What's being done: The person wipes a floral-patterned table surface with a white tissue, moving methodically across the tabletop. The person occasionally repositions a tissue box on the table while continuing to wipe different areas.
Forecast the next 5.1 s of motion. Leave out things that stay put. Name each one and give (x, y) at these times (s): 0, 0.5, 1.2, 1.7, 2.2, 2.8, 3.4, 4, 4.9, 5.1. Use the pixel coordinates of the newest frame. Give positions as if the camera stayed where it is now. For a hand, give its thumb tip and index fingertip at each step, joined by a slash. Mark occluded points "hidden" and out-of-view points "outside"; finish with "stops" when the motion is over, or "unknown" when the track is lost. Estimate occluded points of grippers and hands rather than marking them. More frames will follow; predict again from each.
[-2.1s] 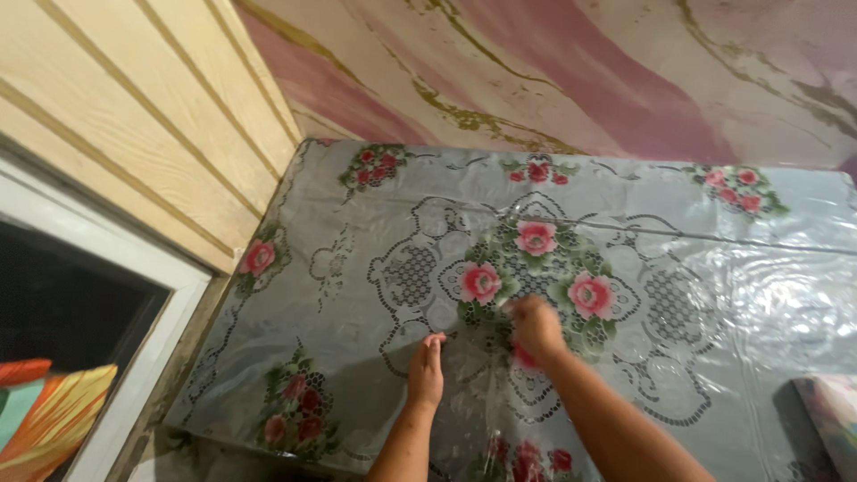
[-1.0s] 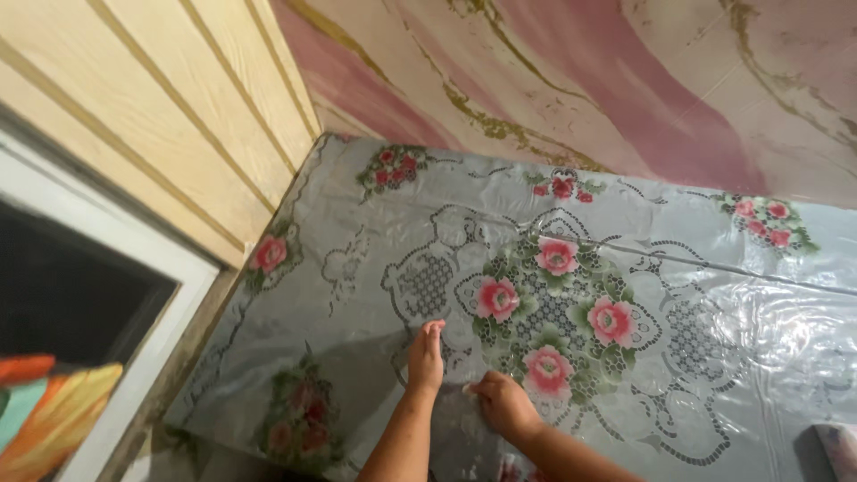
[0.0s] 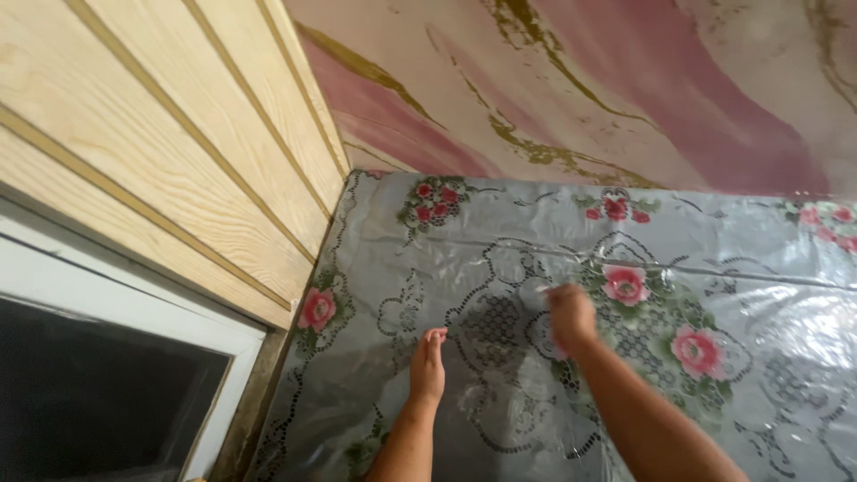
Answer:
small crumpled white tissue: (544, 291) (460, 380) (414, 305) (435, 260) (367, 265) (330, 332) (415, 334) (477, 371) (574, 421) (598, 416)
left hand: (433, 334)/(445, 330) (411, 336)/(422, 332) (365, 337)/(378, 333) (346, 326)/(359, 320) (337, 321)/(348, 315) (306, 349)/(322, 340) (330, 367)/(350, 358) (413, 343)/(431, 344) (542, 349)/(553, 359) (558, 352)/(567, 362)
right hand: (552, 300)/(552, 298) (473, 388)/(467, 381) (424, 315)/(418, 312) (435, 265)/(434, 262) (367, 269)/(369, 267) (347, 341)/(331, 334) (425, 343)/(417, 340) (498, 373)/(492, 365) (577, 441)/(572, 436) (620, 431)/(616, 428)

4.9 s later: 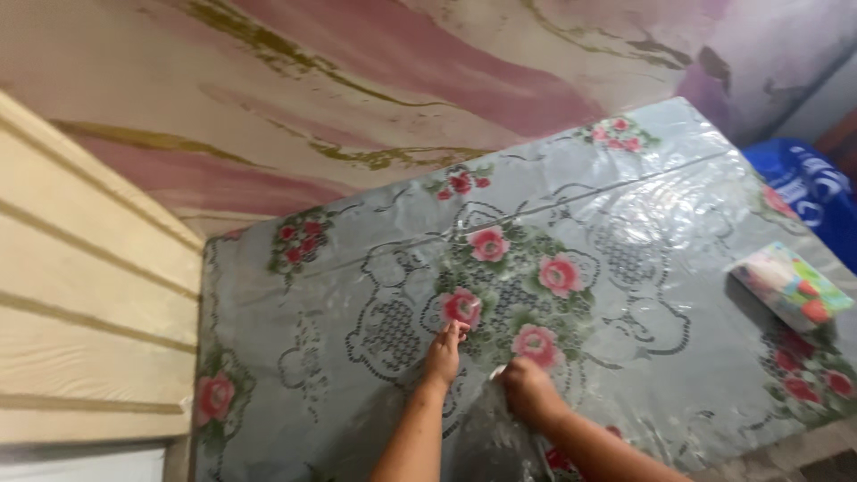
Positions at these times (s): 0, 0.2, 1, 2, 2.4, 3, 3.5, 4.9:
small crumpled white tissue: (498, 372) (517, 358) (686, 296) (689, 358) (693, 382) (674, 383) (658, 383) (658, 383)
colorful tissue pack: (790, 287) (790, 287) (790, 287) (790, 287) (790, 287) (790, 287) (783, 296) (808, 299)
left hand: (451, 324)/(467, 328) (466, 320)/(479, 325) (572, 314)/(581, 320) (595, 346)/(602, 351) (612, 358)/(621, 364) (661, 312)/(656, 314) (749, 298)/(731, 287) (769, 279)/(754, 271)
right hand: (509, 388)/(504, 385) (539, 361)/(535, 361) (683, 310)/(674, 303) (674, 372)/(663, 364) (680, 381)/(674, 374) (732, 329)/(726, 318) (748, 290)/(752, 290) (791, 259)/(778, 263)

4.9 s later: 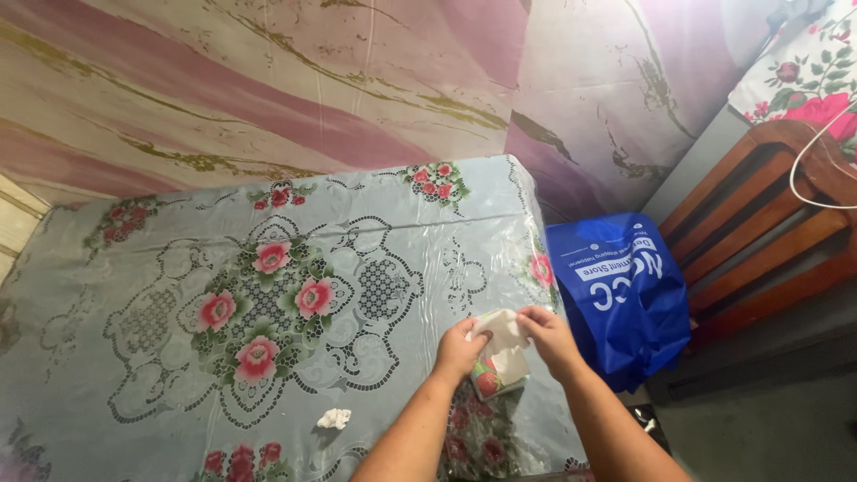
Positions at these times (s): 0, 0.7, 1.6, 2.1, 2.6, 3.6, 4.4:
colorful tissue pack: (495, 359) (487, 351) (376, 256) (338, 237) stops
folded white tissue sheet: (505, 328) (510, 352) (534, 307) (505, 246) (404, 239) (398, 231) (512, 242)
left hand: (491, 334)/(488, 324) (468, 345)/(445, 337) (382, 271)/(358, 271) (378, 273)/(382, 268) (387, 275)/(397, 273) (373, 277)/(388, 277) (397, 263)/(400, 261)
right hand: (518, 318)/(512, 320) (523, 336)/(514, 336) (546, 302)/(546, 297) (508, 251)/(513, 247) (396, 273)/(398, 248) (384, 259)/(392, 238) (477, 267)/(501, 243)

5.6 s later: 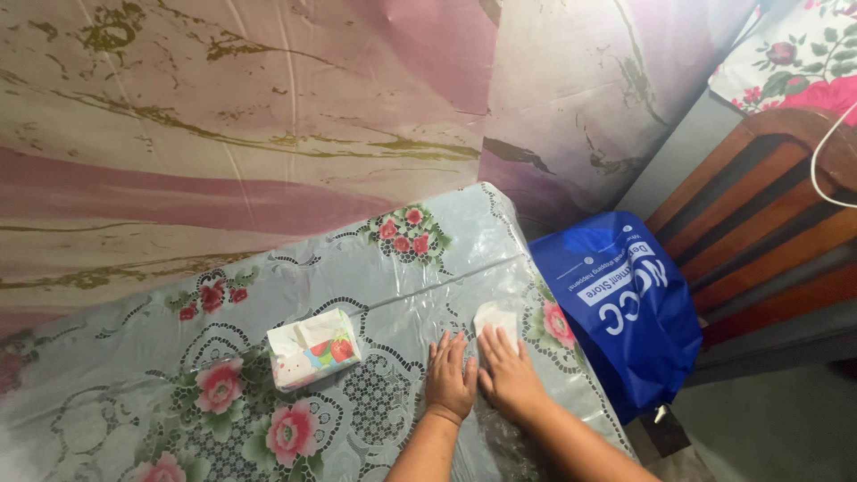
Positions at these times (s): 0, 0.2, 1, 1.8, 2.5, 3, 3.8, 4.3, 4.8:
folded white tissue sheet: (495, 324) (488, 323) (510, 238) (529, 300) (579, 407) (578, 468) outside outside outside
left hand: (473, 359)/(466, 342) (473, 360)/(464, 337) (476, 362)/(466, 337) (471, 360)/(460, 337) (492, 402)/(478, 381) (507, 474)/(492, 449) outside outside outside
right hand: (482, 371)/(484, 332) (475, 369)/(475, 331) (480, 269)/(497, 241) (497, 343)/(514, 304) (545, 477)/(562, 418) outside/(562, 477) outside outside outside

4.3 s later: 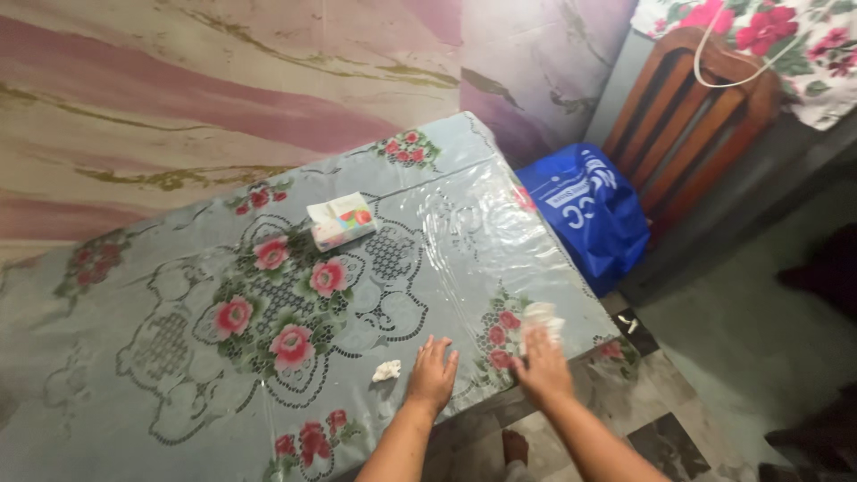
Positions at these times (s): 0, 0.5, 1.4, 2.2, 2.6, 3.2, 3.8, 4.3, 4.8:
small crumpled white tissue: (387, 371) (387, 371) (378, 380) (352, 389) (342, 392) (320, 412) (284, 424) (269, 428) (252, 433)
folded white tissue sheet: (541, 321) (538, 323) (452, 323) (435, 333) (398, 385) (397, 324) (310, 425) (293, 391) (284, 397)
left hand: (455, 355)/(448, 341) (441, 357)/(434, 341) (377, 388)/(374, 381) (350, 393)/(346, 390) (340, 397)/(336, 394) (318, 418)/(311, 416) (282, 427)/(276, 428) (264, 432)/(260, 433) (246, 436)/(243, 437)
right hand: (516, 355)/(534, 328) (500, 358)/(525, 326) (437, 363)/(446, 328) (450, 358)/(441, 341) (417, 427)/(398, 398) (397, 363)/(394, 334) (349, 424)/(329, 418) (317, 423)/(299, 399) (323, 393)/(308, 387)

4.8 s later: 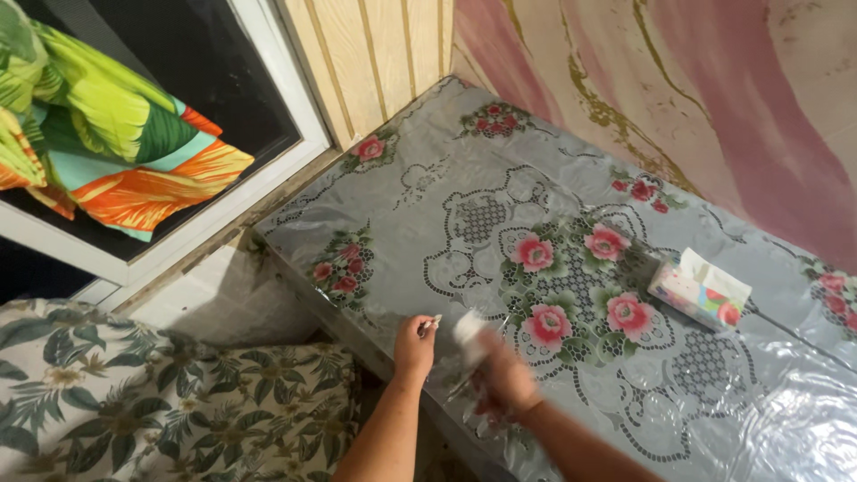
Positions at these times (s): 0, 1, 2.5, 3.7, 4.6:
small crumpled white tissue: (433, 323) (433, 311) (391, 241) (368, 221) (297, 228)
folded white tissue sheet: (469, 329) (436, 392) (370, 318) (508, 194) (323, 200)
left hand: (434, 324)/(431, 321) (435, 311)/(431, 308) (392, 241)/(391, 240) (368, 222)/(367, 222) (298, 231)/(296, 231)
right hand: (490, 363)/(487, 345) (459, 399)/(438, 388) (387, 333)/(379, 316) (495, 195)/(500, 193) (319, 234)/(320, 209)

